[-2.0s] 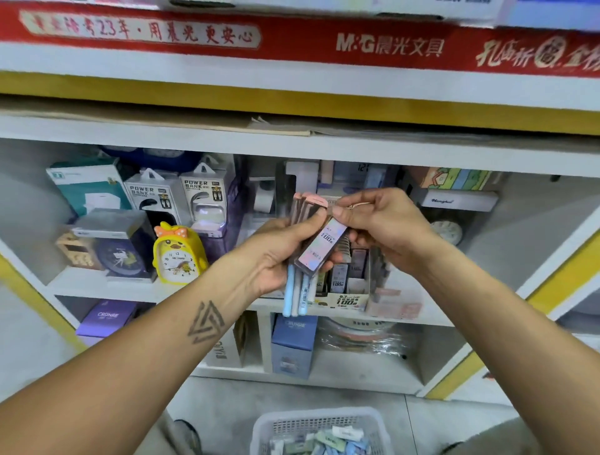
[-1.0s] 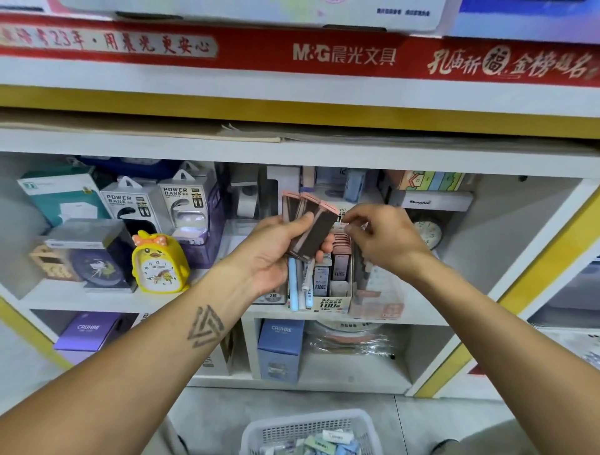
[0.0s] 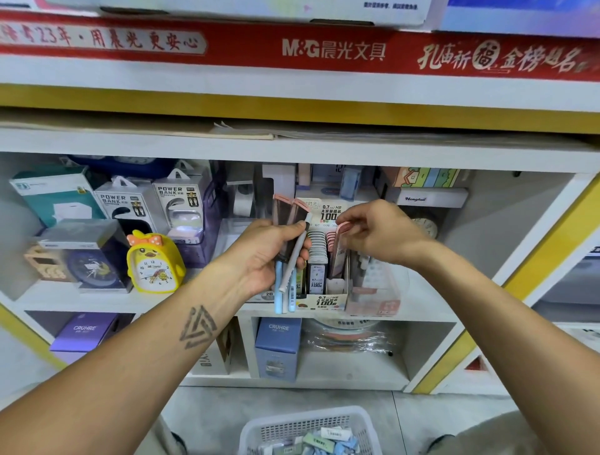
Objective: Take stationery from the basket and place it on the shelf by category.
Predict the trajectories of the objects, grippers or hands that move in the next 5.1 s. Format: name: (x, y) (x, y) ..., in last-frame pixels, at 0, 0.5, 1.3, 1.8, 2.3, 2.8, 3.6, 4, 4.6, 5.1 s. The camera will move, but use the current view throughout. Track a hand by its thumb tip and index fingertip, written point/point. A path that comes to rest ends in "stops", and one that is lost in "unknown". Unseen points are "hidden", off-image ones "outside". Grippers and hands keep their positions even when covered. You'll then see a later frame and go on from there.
pink pencil lead case: (295, 225) (305, 231) (314, 238) (340, 235) (336, 234) (338, 237) (343, 239) (354, 245) (336, 258) (339, 267)
pink pencil lead case: (282, 219) (293, 224) (302, 226) (325, 224) (320, 222) (320, 224) (324, 229) (334, 229) (272, 222) (288, 227)
grey mechanical pencil: (292, 261) (303, 262) (368, 237) (391, 238) (381, 243) (391, 258) (381, 249) hidden hidden hidden
light blue mechanical pencil: (292, 289) (296, 297) (296, 297) (325, 293) (322, 290) (323, 293) (327, 296) (332, 302) (265, 266) (279, 269)
grey mechanical pencil: (285, 296) (288, 304) (288, 297) (319, 295) (315, 291) (315, 294) (318, 297) (324, 303) (259, 290) (273, 297)
light blue mechanical pencil: (278, 286) (282, 296) (282, 295) (313, 292) (309, 291) (309, 294) (311, 297) (316, 301) (253, 288) (266, 292)
left hand: (308, 229)/(310, 235) (319, 237)/(321, 243) (328, 241)/(329, 240) (343, 233)/(352, 239) (339, 231)/(347, 236) (340, 234)/(348, 239) (345, 239)/(353, 244) (357, 235)/(368, 247) (286, 223)/(290, 235) (304, 232)/(308, 242)
right hand: (343, 236)/(339, 231) (336, 227)/(336, 227) (383, 196)/(381, 199) (400, 217)/(399, 216) (392, 220)/(391, 221) (400, 222)/(396, 226) (390, 227)/(390, 228) (365, 219)/(363, 211) (331, 246)/(335, 239) (328, 248)/(338, 246)

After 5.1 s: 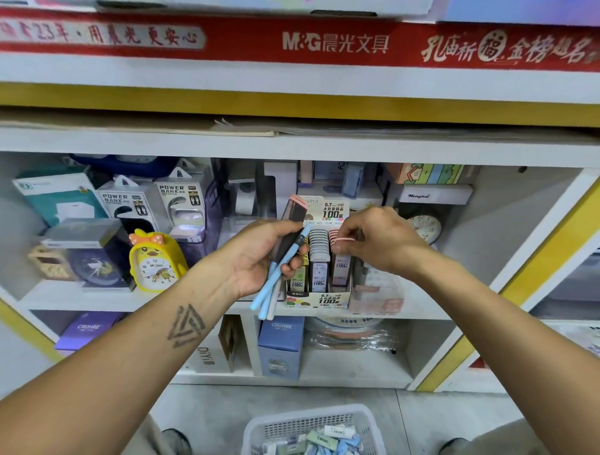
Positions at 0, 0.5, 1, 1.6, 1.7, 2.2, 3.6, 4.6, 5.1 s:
pink pencil lead case: (290, 225) (326, 242) (357, 249) (342, 274) (342, 274) (342, 274) hidden hidden hidden
light blue mechanical pencil: (281, 267) (302, 281) (282, 273) (315, 270) (325, 269) (400, 239) hidden hidden hidden
grey mechanical pencil: (275, 296) (283, 310) (275, 294) (303, 273) (315, 272) hidden (371, 242) (386, 246) hidden
light blue mechanical pencil: (268, 291) (278, 304) (270, 283) (296, 270) (306, 270) (324, 257) (326, 261) (343, 261) (390, 240)
left hand: (306, 230)/(310, 240) (340, 260)/(341, 266) (307, 251)/(312, 248) (327, 246)/(335, 239) (336, 246)/(343, 238) (341, 230)/(352, 225) (351, 228)/(360, 228) (354, 238)/(372, 231) (368, 240)/(369, 225)
right hand: (330, 246)/(340, 244) (333, 220)/(333, 223) (354, 228)/(356, 225) (339, 218)/(336, 223) (339, 209)/(339, 219) (410, 201)/(404, 199) (398, 199)/(390, 202) (386, 224)/(383, 231) (410, 195)/(404, 193)

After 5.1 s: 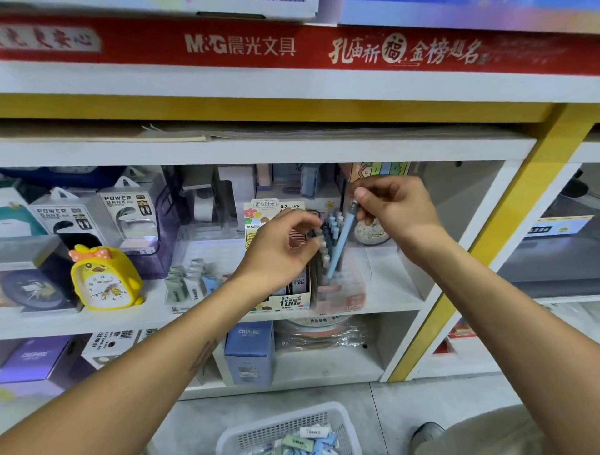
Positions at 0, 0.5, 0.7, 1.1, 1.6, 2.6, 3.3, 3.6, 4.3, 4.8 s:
light blue mechanical pencil: (342, 238) (338, 249) (337, 250) (334, 249) hidden hidden hidden hidden hidden hidden
white eraser: hidden hidden hidden hidden hidden hidden hidden hidden outside (297, 409)
left hand: (319, 240)/(320, 225) (336, 291)/(323, 227) (335, 285)/(324, 226) (327, 285)/(326, 225) (295, 295)/(308, 272) outside/(282, 439) outside/(290, 445) outside/(293, 447) outside outside/(294, 431)
right hand: (357, 193)/(351, 191) (342, 223)/(338, 228) (341, 227)/(336, 232) (338, 233)/(337, 235) (329, 314)/(315, 325) outside/(320, 430) outside/(324, 447) outside/(326, 437) outside/(315, 446) (327, 390)/(323, 387)

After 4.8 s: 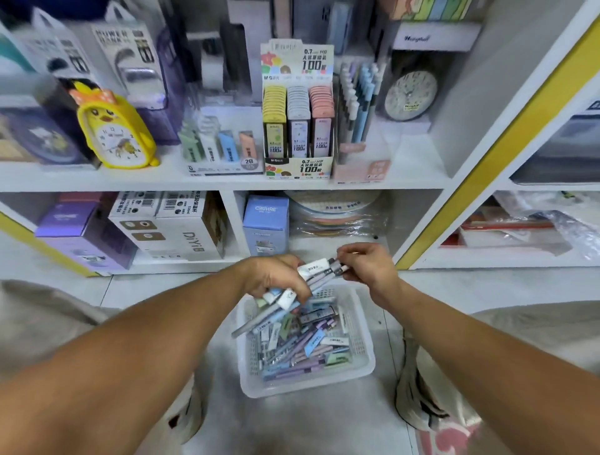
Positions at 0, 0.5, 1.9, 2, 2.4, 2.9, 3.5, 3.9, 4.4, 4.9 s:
bunch of pencils and erasers: (281, 300) (305, 228) (315, 97) (314, 95) (316, 94) (315, 86) (309, 89) (305, 93) (315, 91) (317, 82)
grey mechanical pencil: (323, 276) (380, 163) (378, 97) (377, 99) hidden hidden hidden hidden hidden hidden
grey mechanical pencil: hidden hidden (354, 78) (354, 76) (362, 75) (365, 96) (385, 92) (385, 97) hidden hidden
light blue mechanical pencil: hidden (307, 245) (320, 151) (319, 149) (325, 150) (319, 147) (313, 143) (310, 145) (320, 144) (327, 135)
white eraser: (313, 268) (337, 173) (327, 71) (327, 70) (333, 69) (331, 67) (314, 66) (312, 68) (325, 70) (319, 57)
left hand: (302, 305)/(309, 286) (330, 228)/(336, 213) (337, 134)/(341, 127) (336, 132)/(341, 124) (341, 136)/(345, 127) (342, 132)/(346, 125) (331, 126)/(334, 117) (327, 129)/(332, 117) (341, 131)/(345, 122) (344, 111)/(346, 103)
right hand: (341, 258)/(338, 255) (412, 134)/(425, 112) (398, 65)/(404, 69) (397, 69)/(402, 72) (390, 46)/(383, 58) (409, 48)/(402, 49) (402, 55)/(405, 50) (399, 68)/(401, 62) (378, 56)/(377, 78) (361, 85)/(355, 90)

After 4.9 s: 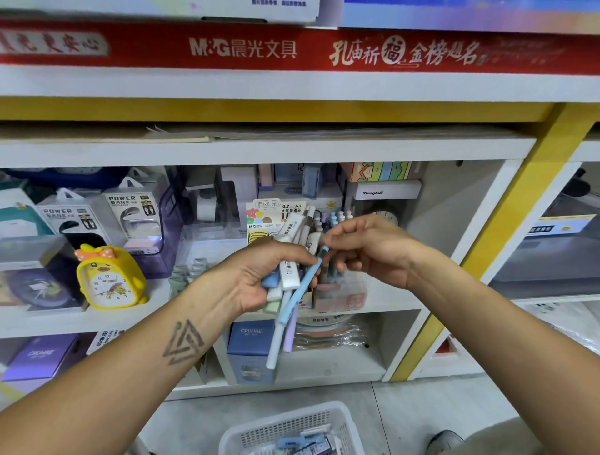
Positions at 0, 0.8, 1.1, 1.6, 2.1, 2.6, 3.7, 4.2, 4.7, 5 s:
bunch of pencils and erasers: (283, 286) (284, 288) (283, 289) (290, 302) (283, 299) (282, 296) (283, 299) (285, 305) (285, 296) (285, 296)
light blue mechanical pencil: (302, 287) (341, 253) (340, 258) hidden hidden hidden hidden hidden hidden hidden
grey mechanical pencil: (306, 230) (303, 231) (302, 236) (321, 245) (357, 243) (346, 253) (346, 256) hidden hidden hidden
grey mechanical pencil: hidden hidden hidden (319, 259) (307, 247) (305, 242) (308, 243) (326, 247) (356, 245) (357, 243)
white eraser: (312, 244) (311, 250) (313, 250) (330, 265) (320, 260) (316, 256) (320, 259) (333, 270) (322, 259) (322, 260)
white eraser: (291, 228) (289, 231) (289, 232) (308, 241) (299, 241) (296, 236) (299, 239) (311, 245) (300, 238) (299, 238)
left hand: (315, 270)/(317, 261) (309, 276)/(312, 267) (309, 278)/(314, 270) (325, 291)/(326, 285) (310, 290)/(313, 278) (307, 286)/(312, 272) (310, 289)/(314, 276) (318, 302)/(323, 283) (311, 288)/(312, 266) (311, 288)/(311, 267)
right hand: (329, 242)/(325, 245) (343, 235)/(337, 233) (343, 242)/(348, 241) (329, 216)/(334, 237) (377, 195)/(376, 210) (342, 234)/(348, 241) (348, 246)/(353, 242) (353, 215)/(349, 216) (368, 220)/(369, 218) (368, 221)/(368, 223)

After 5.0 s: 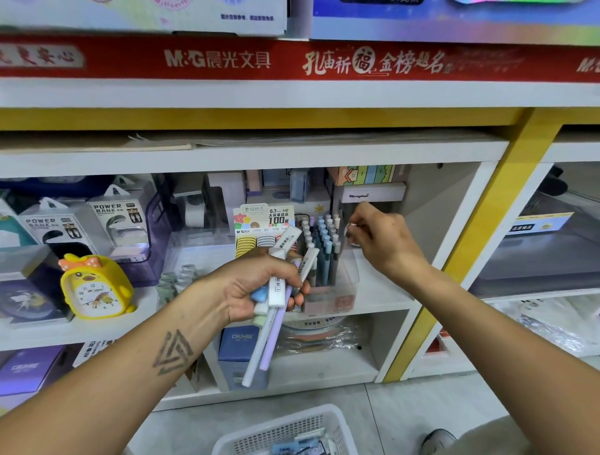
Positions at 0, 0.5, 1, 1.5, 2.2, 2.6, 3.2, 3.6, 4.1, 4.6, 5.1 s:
bunch of pencils and erasers: (272, 300) (272, 300) (267, 297) (202, 284) (122, 297) (97, 317) (102, 324) (132, 320) (133, 300) (122, 292) (118, 298)
white eraser: (308, 263) (309, 262) (303, 265) (253, 256) (201, 253) (190, 241) hidden hidden hidden hidden hidden
white eraser: (285, 242) (285, 241) (276, 237) (200, 218) (112, 228) (90, 250) (96, 257) (137, 253) (168, 246) (176, 245) (179, 239)
left hand: (298, 291)/(298, 270) (300, 291)/(299, 270) (292, 284)/(305, 272) (227, 264)/(232, 247) (140, 274)/(145, 259) (116, 295)/(123, 280) (124, 301)/(126, 286) (156, 300)/(158, 288) (149, 276)/(160, 257) (133, 269)/(141, 248) (129, 277)/(138, 256)
right hand: (354, 224)/(354, 225) (345, 226)/(340, 223) (308, 238)/(309, 241) (260, 274)/(253, 255) (200, 255)/(190, 252) (204, 233)/(188, 229) (200, 256)/(185, 252) (142, 234)/(147, 245) (177, 241)/(177, 233) (176, 244)/(170, 230) (188, 227)/(179, 223)

